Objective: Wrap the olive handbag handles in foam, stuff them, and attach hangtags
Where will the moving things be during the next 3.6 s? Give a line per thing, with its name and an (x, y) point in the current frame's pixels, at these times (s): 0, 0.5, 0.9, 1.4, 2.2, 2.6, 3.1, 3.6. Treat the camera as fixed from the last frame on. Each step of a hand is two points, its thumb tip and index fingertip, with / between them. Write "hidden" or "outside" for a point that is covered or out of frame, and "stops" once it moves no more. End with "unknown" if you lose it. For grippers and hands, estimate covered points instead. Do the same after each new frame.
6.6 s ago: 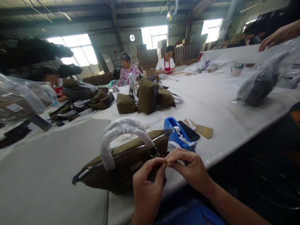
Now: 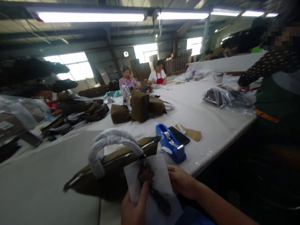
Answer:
leopard-print bag charm: hidden (144, 177) (140, 184) hidden hidden hidden hidden hidden
white foam sheet: (155, 187) (144, 187) (146, 184) (144, 175) (146, 199) (144, 190) (143, 188) (143, 187)
right hand: (163, 167)/(156, 174) (150, 182)/(153, 179) (145, 175)/(150, 180) (142, 175)/(149, 182) (145, 174)/(149, 183) (150, 175)/(150, 177) (171, 143)/(172, 140) (170, 143)/(167, 140)

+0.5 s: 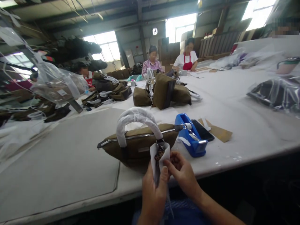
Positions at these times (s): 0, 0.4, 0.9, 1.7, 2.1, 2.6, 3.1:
white foam sheet: (158, 164) (161, 162) (160, 154) (159, 173) (158, 166) (157, 164) (157, 163)
left hand: (163, 165)/(161, 157) (158, 166)/(156, 152) (156, 166)/(154, 151) (162, 165)/(163, 161) (163, 162)/(160, 161) (161, 161)/(159, 160) (160, 162)/(159, 160)
right hand: (165, 162)/(167, 160) (162, 155)/(164, 160) (159, 154)/(163, 162) (161, 153)/(163, 162) (166, 156)/(165, 157) (193, 134)/(194, 132) (190, 134)/(188, 131)

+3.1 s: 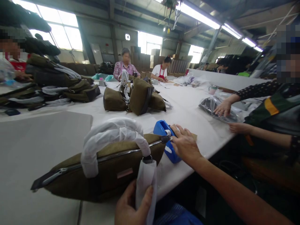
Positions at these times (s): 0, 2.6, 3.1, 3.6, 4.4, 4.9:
white foam sheet: (146, 186) hidden hidden hidden (150, 189) (149, 192)
piece of clear tape: hidden hidden (186, 137) (185, 155) (153, 175) (154, 168)
right hand: (173, 141)/(170, 138) (176, 140)/(175, 143) (194, 141)/(190, 143) (188, 156)/(184, 158) (155, 175)/(158, 182) (152, 168)/(164, 177)

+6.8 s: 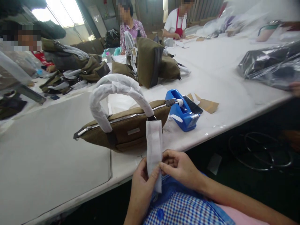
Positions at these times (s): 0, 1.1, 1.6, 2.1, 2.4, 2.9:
piece of clear tape: hidden (195, 124) (184, 149) (155, 163) (158, 161) hidden
left hand: (156, 163)/(154, 156) (154, 159)/(150, 155) (155, 158)/(149, 152) (157, 166)/(151, 157) (158, 169)/(152, 157) (156, 167)/(145, 152)
right hand: (159, 166)/(158, 164) (198, 122)/(196, 125) (187, 150)/(185, 152) (155, 164)/(157, 168) (155, 164)/(164, 165) (172, 154)/(172, 152)

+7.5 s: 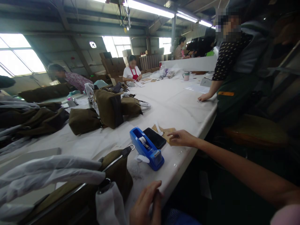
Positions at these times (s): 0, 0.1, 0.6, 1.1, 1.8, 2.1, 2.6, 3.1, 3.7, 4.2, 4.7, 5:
olive handbag with wrapped handles: (80, 197) (80, 197) (80, 197) (80, 197) (80, 197) (80, 197) (80, 197) (80, 197) (92, 220) outside hidden hidden
brown hangtag with barcode: (170, 137) (170, 136) (169, 137) (169, 143) (168, 142) (167, 141) (163, 172) outside hidden hidden hidden outside
right hand: (171, 141)/(166, 137) (170, 141)/(166, 136) (177, 141)/(167, 136) (173, 134)/(171, 134) (162, 132)/(162, 132) (164, 125)/(161, 126) (168, 171)/(160, 172) outside/(129, 224) outside outside outside outside

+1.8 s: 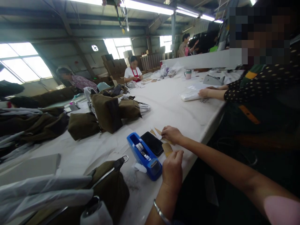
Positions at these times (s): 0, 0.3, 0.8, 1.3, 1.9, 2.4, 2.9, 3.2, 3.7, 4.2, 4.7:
olive handbag with wrapped handles: (82, 201) (82, 201) (82, 201) (82, 201) outside outside hidden hidden hidden hidden hidden
brown hangtag with barcode: (167, 149) (166, 149) (159, 189) outside hidden hidden hidden outside outside hidden hidden
left hand: (175, 157)/(183, 153) (175, 157)/(183, 152) (138, 195)/(141, 189) outside outside unknown
right hand: (161, 137)/(162, 136) (163, 130)/(160, 131) (162, 193)/(155, 191) outside outside outside outside outside outside outside outside

